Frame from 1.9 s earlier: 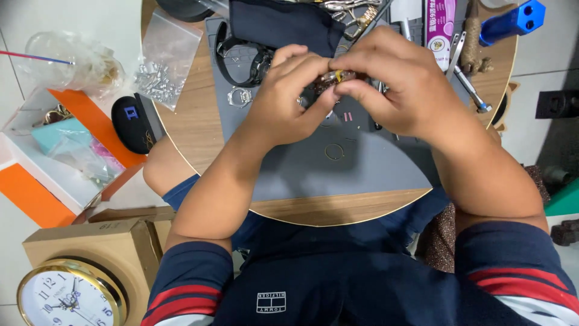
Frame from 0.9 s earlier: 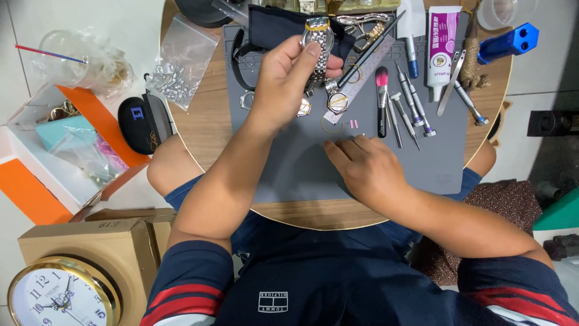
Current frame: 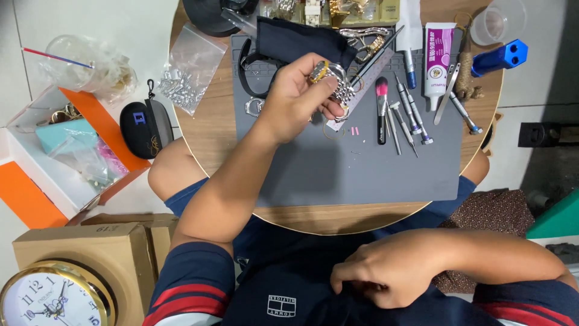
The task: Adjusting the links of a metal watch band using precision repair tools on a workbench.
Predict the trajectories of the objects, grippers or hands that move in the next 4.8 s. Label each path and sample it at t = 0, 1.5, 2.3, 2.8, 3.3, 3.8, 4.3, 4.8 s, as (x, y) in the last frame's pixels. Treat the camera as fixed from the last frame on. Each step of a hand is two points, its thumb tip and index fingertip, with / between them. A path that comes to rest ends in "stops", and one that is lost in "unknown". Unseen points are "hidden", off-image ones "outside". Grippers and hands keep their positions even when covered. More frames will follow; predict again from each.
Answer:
metal link wristwatch: (333, 80) (359, 87) (368, 86) (354, 108) (351, 107) stops
left hand: (336, 81)/(332, 81) (354, 100)/(357, 67) (353, 96)/(347, 52) (320, 77)/(344, 81) (341, 85)/(322, 27) (332, 92)/(336, 37) (332, 115)/(336, 31) (340, 114)/(356, 47)
right hand: (373, 290)/(338, 293) (368, 95)/(358, 80) (392, 91)/(387, 75) (367, 115)/(360, 98) (360, 113)/(354, 97) (351, 113)/(345, 99) (352, 108)/(350, 92) (351, 112)/(351, 96)

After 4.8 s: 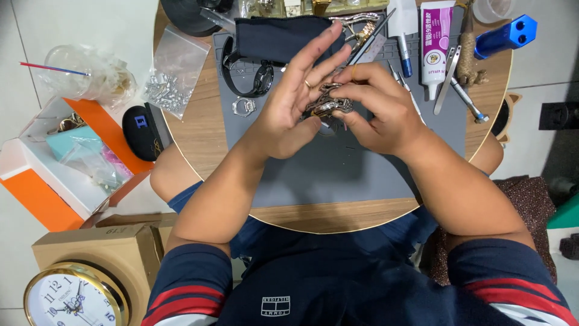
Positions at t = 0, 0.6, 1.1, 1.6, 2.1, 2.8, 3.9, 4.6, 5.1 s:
metal link wristwatch: (328, 102) (349, 93) (346, 93) (344, 89) (343, 92) (340, 88) (345, 102) (337, 83) (335, 84)
left hand: (320, 114)/(329, 40) (343, 105)/(343, 81) (341, 102)/(339, 85) (344, 103)/(337, 82) (341, 101)/(338, 82) (340, 95)/(338, 78) (348, 114)/(347, 96) (336, 92)/(332, 80) (336, 92)/(328, 79)
right hand: (336, 109)/(333, 92) (358, 96)/(361, 77) (350, 107)/(356, 61) (354, 97)/(359, 72) (353, 103)/(358, 71) (369, 89)/(367, 79) (360, 87)/(349, 66) (371, 81)/(374, 73) (348, 91)/(357, 66)

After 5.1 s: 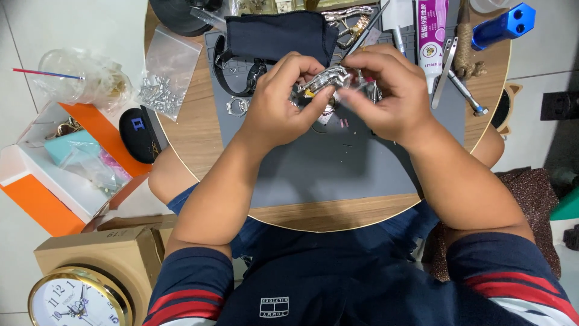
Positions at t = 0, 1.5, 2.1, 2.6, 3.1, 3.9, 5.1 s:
metal link wristwatch: (327, 81) (324, 81) (322, 85) (341, 105) (341, 111) (341, 116) (332, 82)
thin yellow rubber band: hidden hidden (377, 56) (373, 66) (366, 83) (354, 85) (329, 112)
left hand: (328, 89)/(320, 76) (330, 89)/(326, 73) (324, 87)/(321, 73) (343, 111)/(351, 95) (342, 121)/(343, 84) (344, 123)/(351, 110) (334, 90)/(330, 72)
right hand: (340, 87)/(349, 61) (345, 85)/(347, 63) (376, 83)/(393, 45) (384, 111)/(376, 64) (377, 120)/(370, 88) (372, 129)/(366, 91) (332, 147)/(322, 148)

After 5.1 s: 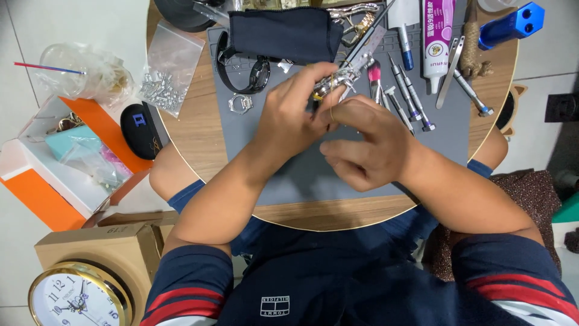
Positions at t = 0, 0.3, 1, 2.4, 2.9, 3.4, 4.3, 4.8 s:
metal link wristwatch: (337, 81) (319, 69) (322, 77) (301, 97) (322, 142) (326, 130) (319, 72) (320, 74)
thin yellow rubber band: (333, 112) (328, 98) (317, 130) (340, 118) (345, 109) (360, 91) (329, 97) (333, 94)
left hand: (339, 90)/(335, 72) (321, 77)/(315, 57) (326, 84)/(328, 69) (293, 102)/(316, 88) (316, 150)/(337, 141) (321, 139)/(335, 125) (328, 77)/(333, 64) (310, 77)/(323, 67)
right hand: (335, 148)/(325, 148) (340, 138)/(334, 141) (315, 169)/(314, 154) (356, 129)/(358, 141) (416, 95)/(352, 98) (422, 119)/(340, 91) (329, 138)/(326, 113) (346, 101)/(336, 94)

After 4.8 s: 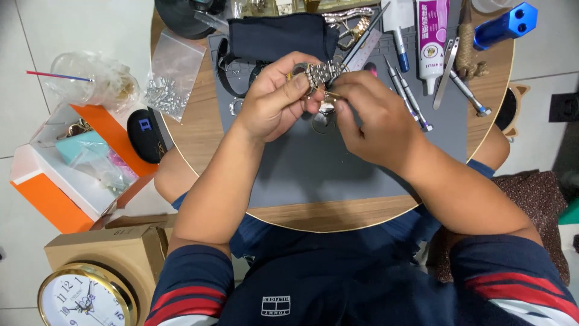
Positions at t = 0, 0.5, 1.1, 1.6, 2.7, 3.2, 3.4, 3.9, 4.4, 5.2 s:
metal link wristwatch: (317, 75) (307, 74) (308, 102) (307, 122) (325, 94) (317, 74) (312, 70) (320, 75) (295, 86) (293, 114)
thin yellow rubber band: (329, 95) (309, 124) (360, 104) (341, 89) (334, 89) (318, 105) (322, 94) (315, 106) (311, 103) (322, 127)
left hand: (306, 78)/(320, 69) (295, 82)/(313, 68) (295, 110)/(315, 95) (301, 123)/(324, 119) (336, 95)/(343, 82) (322, 77)/(329, 63) (309, 73)/(321, 57) (308, 73)/(324, 67) (283, 86)/(304, 75) (288, 113)/(310, 110)
right hand: (342, 101)/(332, 95) (309, 153)/(314, 136) (431, 71)/(399, 29) (429, 74)/(387, 12) (373, 143)/(369, 64) (337, 151)/(324, 142) (341, 118)/(333, 108) (318, 131)/(318, 120) (342, 107)/(334, 104) (331, 126)/(327, 131)

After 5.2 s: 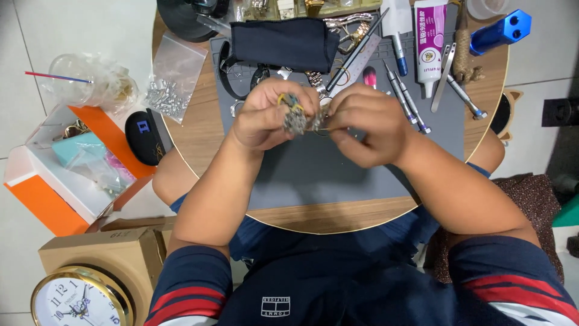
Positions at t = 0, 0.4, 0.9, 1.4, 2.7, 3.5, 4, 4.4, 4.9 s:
metal link wristwatch: (296, 116) (315, 137) (322, 116) (323, 99) (320, 85) (327, 94) (329, 98) (311, 72) (314, 72)
thin yellow rubber band: (324, 129) (340, 122) (339, 107) (338, 90) (323, 80) (334, 91) (324, 90) (317, 89) (308, 93)
left hand: (291, 115)/(313, 112) (314, 139)/(334, 137) (318, 115)/(336, 110) (330, 98)/(338, 69) (331, 86)/(336, 67) (336, 96)/(341, 79) (337, 92)/(347, 88) (299, 68)/(310, 55) (304, 67)/(313, 58)
right hand: (333, 128)/(329, 132) (349, 119)/(358, 127) (381, 113)/(342, 99) (385, 140)/(332, 81) (332, 120)/(328, 84) (328, 113)/(328, 90) (339, 118)/(334, 87) (335, 116)/(338, 94) (322, 131)/(304, 137)

